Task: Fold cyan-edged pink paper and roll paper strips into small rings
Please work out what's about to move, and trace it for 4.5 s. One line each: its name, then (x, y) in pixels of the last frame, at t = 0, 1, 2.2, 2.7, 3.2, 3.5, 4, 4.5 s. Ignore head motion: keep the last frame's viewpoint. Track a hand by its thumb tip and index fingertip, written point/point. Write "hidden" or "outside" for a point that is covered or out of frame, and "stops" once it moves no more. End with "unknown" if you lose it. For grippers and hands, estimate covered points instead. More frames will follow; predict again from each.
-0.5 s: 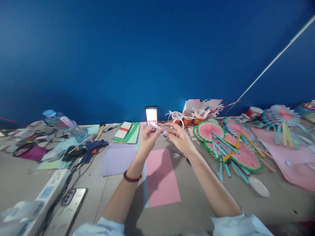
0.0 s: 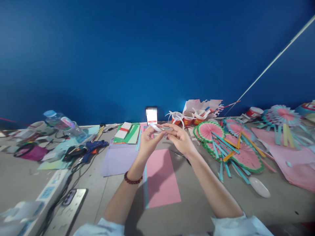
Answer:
lavender paper strip: (155, 127) (154, 128) (158, 129) (152, 128) (146, 124) (149, 124) (160, 128) (154, 128)
left hand: (166, 132)/(164, 131) (167, 134)/(166, 133) (167, 136)/(167, 137) (162, 130)/(160, 126) (157, 130)/(154, 127) (161, 135)/(152, 118) (170, 146)/(167, 129) (151, 124)/(151, 126)
right hand: (167, 136)/(162, 125) (167, 135)/(164, 123) (173, 131)/(171, 121) (173, 127)/(170, 125) (164, 136)/(161, 134) (163, 138)/(161, 139) (163, 134)/(163, 135) (165, 139)/(166, 142)

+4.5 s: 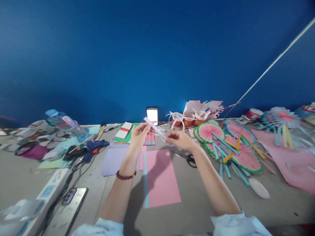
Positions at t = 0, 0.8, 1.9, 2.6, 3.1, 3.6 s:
lavender paper strip: (155, 128) (171, 140) (173, 145) (166, 136) (166, 136) (147, 120)
white tape backing strip: hidden hidden hidden hidden (172, 127) (184, 122)
left hand: (152, 124)/(152, 126) (173, 137)/(169, 138) (167, 135)/(164, 136) (166, 135)/(166, 136) (166, 134)/(163, 134) (131, 120)/(131, 121)
right hand: (166, 140)/(166, 142) (168, 131)/(169, 133) (168, 132)/(168, 132) (170, 133)/(168, 134) (177, 126)/(177, 127) (197, 116)/(195, 120)

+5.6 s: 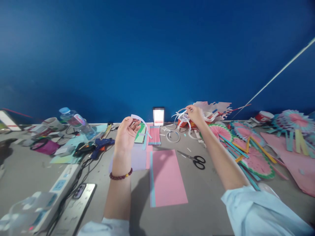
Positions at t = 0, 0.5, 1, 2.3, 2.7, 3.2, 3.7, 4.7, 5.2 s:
pink paper sheet with cyan edge: (168, 178) (168, 178) (168, 178) (168, 180) (183, 189) (190, 191) (191, 185) stops
lavender paper strip: (142, 121) (140, 119) (154, 130) (203, 171) (194, 167) (177, 168) (176, 166) (174, 166) (173, 166)
white tape backing strip: (181, 112) (178, 118) (176, 116) (178, 115) stops
left hand: (132, 118)/(130, 120) (133, 118)/(131, 120) (151, 129)/(149, 130) (169, 168)/(173, 163) (177, 182)/(176, 167) (176, 189)/(175, 177) (177, 188)/(177, 175) (174, 184)/(174, 173) (174, 185)/(174, 174)
right hand: (186, 109)/(185, 109) (180, 120)/(182, 117) (177, 115)/(174, 114) (196, 159)/(194, 162) (188, 162)/(189, 166) (171, 164)/(177, 169) (169, 163)/(175, 167) stops

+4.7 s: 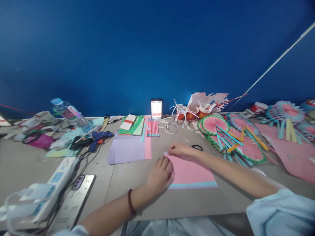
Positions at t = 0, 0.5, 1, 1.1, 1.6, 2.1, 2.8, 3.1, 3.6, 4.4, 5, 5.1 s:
pink paper sheet with cyan edge: (189, 172) (189, 172) (189, 172) (189, 172) (189, 172) (189, 172) (189, 172) (189, 172) (189, 172) (183, 186) (181, 190) (181, 191)
lavender paper strip: (172, 155) (172, 155) (172, 155) (172, 155) (171, 155) (171, 155) (173, 155) (172, 155) (180, 155) (186, 166) (188, 170) (188, 170)
right hand: (167, 154)/(172, 156) (168, 154)/(173, 156) (169, 153)/(173, 155) (169, 153)/(173, 155) (168, 153)/(172, 155) (168, 153)/(172, 155) (168, 153)/(172, 155) (168, 153)/(174, 156) (175, 153)/(177, 156) (177, 160)/(180, 163) (179, 163)/(183, 168) (179, 164)/(184, 169)

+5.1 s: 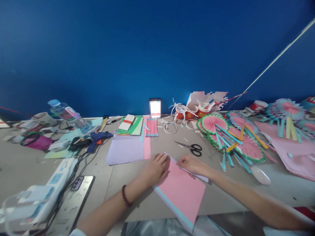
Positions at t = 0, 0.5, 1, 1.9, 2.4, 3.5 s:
left hand: (169, 171)/(171, 159) (167, 170)/(171, 160) (167, 171)/(172, 159) (169, 173)/(175, 161) (170, 175)/(175, 162) (172, 176)/(178, 164)
right hand: (178, 164)/(183, 169) (177, 165)/(183, 170) (178, 166)/(183, 171) (176, 166)/(184, 171) (179, 166)/(186, 173) (180, 168)/(190, 174)

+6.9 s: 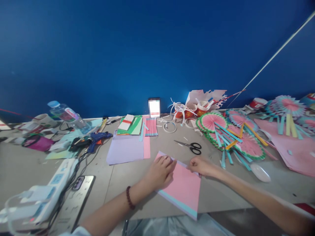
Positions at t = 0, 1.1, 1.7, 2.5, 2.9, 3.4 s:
right hand: (187, 168)/(193, 173) (190, 170)/(199, 175) (193, 172)/(203, 179) (195, 172)/(207, 180) (203, 169)/(213, 178) (182, 175)/(172, 163)

